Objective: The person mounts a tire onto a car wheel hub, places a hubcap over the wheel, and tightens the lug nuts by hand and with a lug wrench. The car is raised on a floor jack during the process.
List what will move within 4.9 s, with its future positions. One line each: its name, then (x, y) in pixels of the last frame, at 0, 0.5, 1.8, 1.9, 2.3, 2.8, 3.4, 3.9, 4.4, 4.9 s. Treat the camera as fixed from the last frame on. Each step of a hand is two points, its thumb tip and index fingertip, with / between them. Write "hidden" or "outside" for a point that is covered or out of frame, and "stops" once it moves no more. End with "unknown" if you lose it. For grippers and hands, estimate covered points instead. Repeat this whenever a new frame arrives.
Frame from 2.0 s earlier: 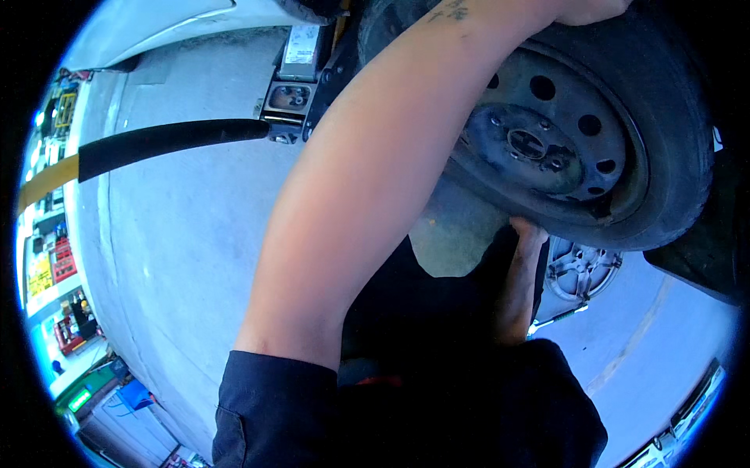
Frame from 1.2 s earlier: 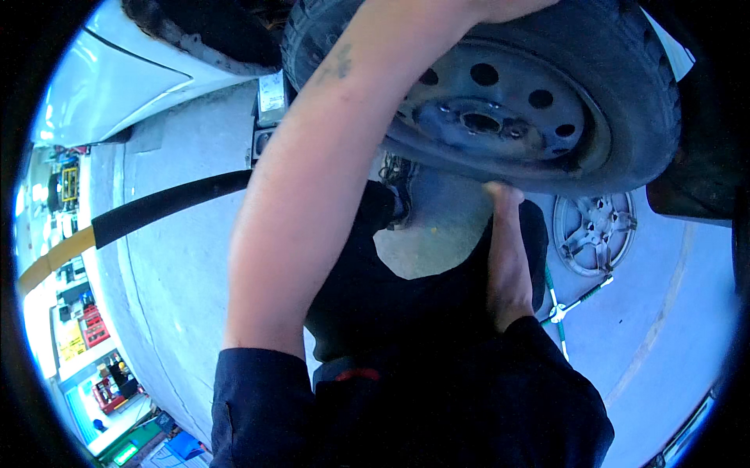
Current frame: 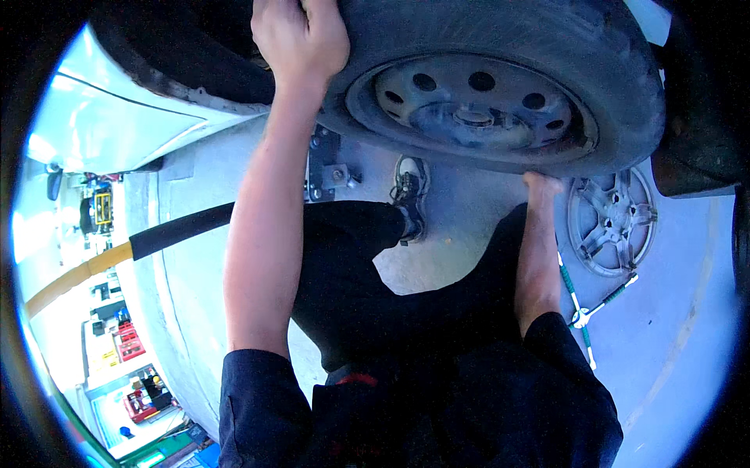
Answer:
black tire on steel wheel: (480, 88) (480, 78) (503, 80) (504, 77) (503, 79) (484, 67) stops
silver five-spoke hubcap: (611, 218) (611, 218) (638, 227) (641, 233) (625, 370) (633, 413) (619, 397) (590, 433) (593, 374) (619, 325)
left hand: outside outside outside outside outside (647, 252)/(651, 186) (599, 267)/(598, 232) (599, 316)/(605, 298) (647, 337)/(648, 333) (410, 206)/(397, 151)
right hand: (531, 161)/(541, 149) (531, 155)/(543, 143) (611, 233)/(615, 243) (641, 256)/(641, 270) (674, 392)/(665, 388) (696, 390)/(690, 387) (675, 400)/(693, 373) (657, 408)/(690, 363) (631, 341)/(650, 322) (693, 342)/(688, 314)

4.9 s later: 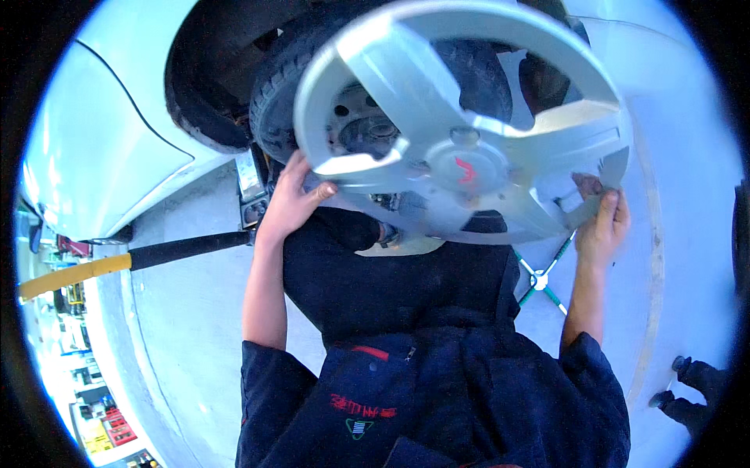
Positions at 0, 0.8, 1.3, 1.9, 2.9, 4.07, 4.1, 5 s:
silver five-spoke hubcap: (465, 158) (381, 155) (384, 141) (384, 141) (382, 144) (379, 136) stops
left hand: (336, 184)/(323, 156) (309, 174)/(296, 171) (308, 160)/(288, 171) (308, 158)/(287, 170) (307, 153)/(289, 160) (304, 153)/(301, 167) (303, 155)/(300, 169) (305, 148)/(301, 161)
right hand: (608, 188)/(590, 177) (462, 150)/(462, 141) (464, 135)/(474, 128) (467, 131)/(477, 129) (468, 139)/(478, 140) (408, 175)/(412, 172) (406, 167)/(412, 163) (329, 198)/(336, 194)

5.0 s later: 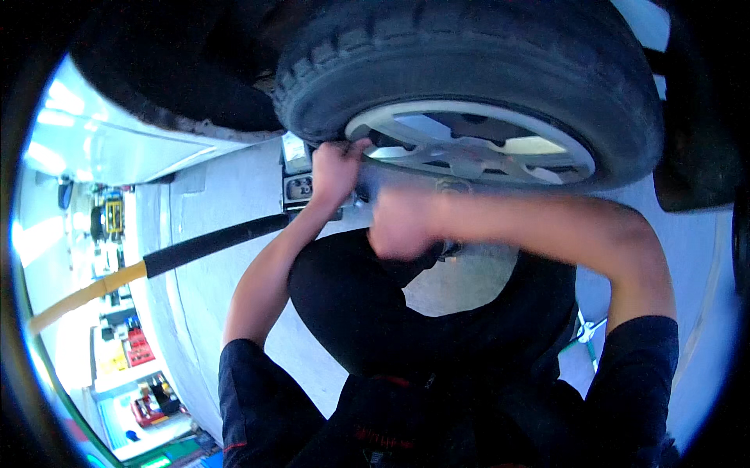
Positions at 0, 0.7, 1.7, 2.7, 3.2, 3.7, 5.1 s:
handful of lug nuts: (300, 187) (300, 187) (300, 187) (300, 187) (300, 187) hidden (453, 287)
left hand: (365, 139)/(358, 152) (366, 135)/(356, 151) (359, 137)/(353, 148) (322, 183)/(324, 187) (291, 228)/(298, 233) (305, 173)/(297, 182) (467, 326)/(498, 242)
right hand: (388, 220)/(397, 215) (491, 214)/(494, 214) (500, 270)/(513, 260) (402, 247)/(419, 237) (497, 255)/(507, 253) (591, 325)/(586, 330) (452, 335)/(461, 300)

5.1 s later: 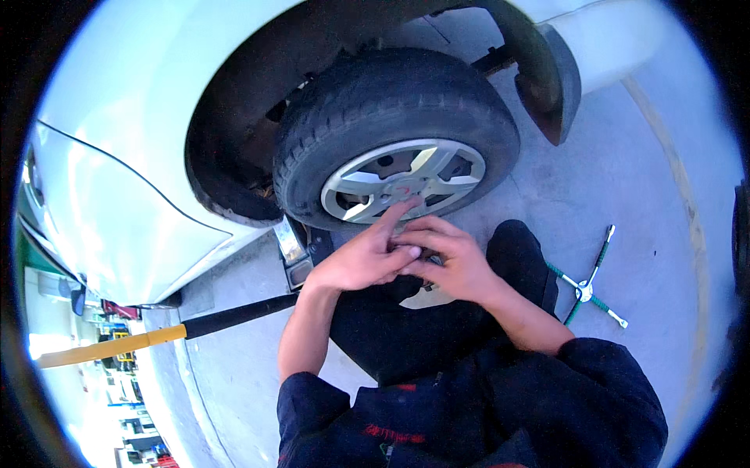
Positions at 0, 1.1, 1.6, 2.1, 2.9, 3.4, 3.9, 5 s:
black tire on steel wheel: (397, 143) (388, 149) (391, 149) (391, 141) (374, 135) (388, 145) stops
silver five-spoke hubcap: (403, 185) (402, 185) (402, 186) (393, 184) (381, 168) (394, 184) stops
handful of lug nuts: (404, 249) (263, 164) (282, 159) (279, 161) (275, 166) (268, 206) hidden hidden
metal lug nut: hidden (486, 88) hidden hidden (452, 71) (467, 153) (421, 196) (423, 190)
left hand: (414, 255)/(414, 207) (243, 137)/(251, 139) (255, 130)/(261, 135) (251, 145)/(265, 146) (244, 140)/(260, 143) (235, 194)/(250, 196) (412, 234)/(418, 242) (417, 234)/(424, 241)
right hand: (411, 269)/(400, 237) (486, 90)/(488, 81) (490, 83)/(494, 80) (501, 85)/(499, 79) (449, 70)/(460, 67) (472, 151)/(468, 147) (423, 198)/(425, 196) (427, 189)/(425, 189)

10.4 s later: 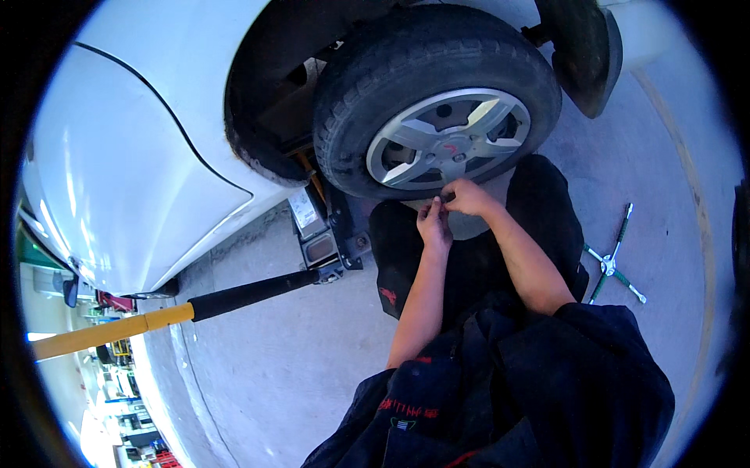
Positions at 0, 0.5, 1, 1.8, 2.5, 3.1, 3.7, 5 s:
handful of lug nuts: (441, 213) (445, 216) (447, 220) (446, 220) (448, 220) (449, 219) (448, 221) (457, 218)
metal lug nut: (445, 197) (473, 141) stops
left hand: (436, 197)/(434, 202) (441, 201)/(440, 202) (441, 204)/(440, 205) (439, 203)/(438, 205) (442, 203)/(442, 206) (443, 203)/(443, 205) (441, 204)/(441, 207) (449, 203)/(452, 203)
right hand: (445, 208)/(445, 197) (473, 144)/(479, 142) (472, 143)/(474, 143) (477, 141)/(469, 137) (472, 140)/(477, 153) (472, 144)/(482, 147) (478, 142)/(465, 140) (481, 138)/(470, 145)

